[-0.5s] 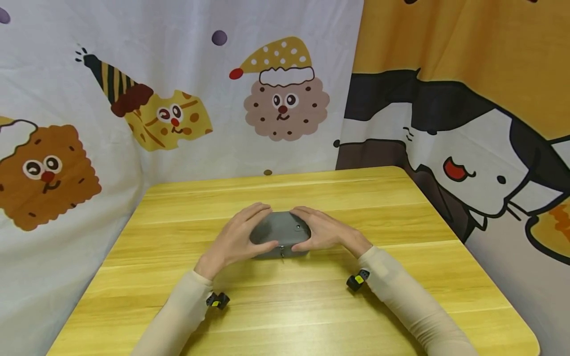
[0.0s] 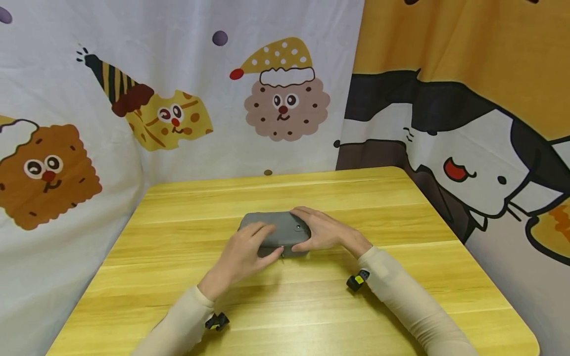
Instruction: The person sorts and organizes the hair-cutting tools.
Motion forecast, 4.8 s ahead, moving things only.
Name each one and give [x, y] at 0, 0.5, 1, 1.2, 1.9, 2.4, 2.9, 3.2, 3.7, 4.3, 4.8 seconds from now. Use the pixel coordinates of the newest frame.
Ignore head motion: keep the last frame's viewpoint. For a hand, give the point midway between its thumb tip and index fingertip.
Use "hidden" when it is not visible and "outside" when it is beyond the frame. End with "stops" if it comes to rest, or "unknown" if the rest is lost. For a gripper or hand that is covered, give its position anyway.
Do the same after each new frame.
left hand: [281, 241] [281, 260] [280, 261] [282, 262] [276, 261] [276, 260] [273, 260] [269, 260] [255, 262] [238, 259] [236, 258]

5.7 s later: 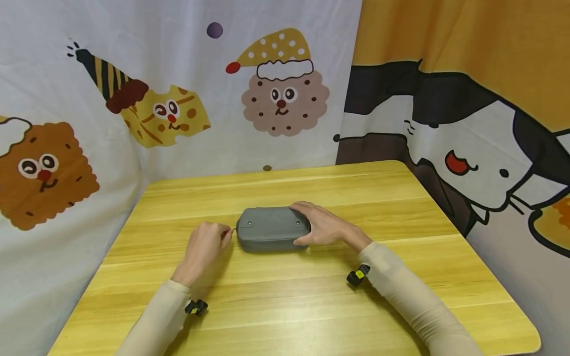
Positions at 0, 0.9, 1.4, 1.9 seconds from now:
left hand: [230, 235] [237, 215] [245, 211] unknown

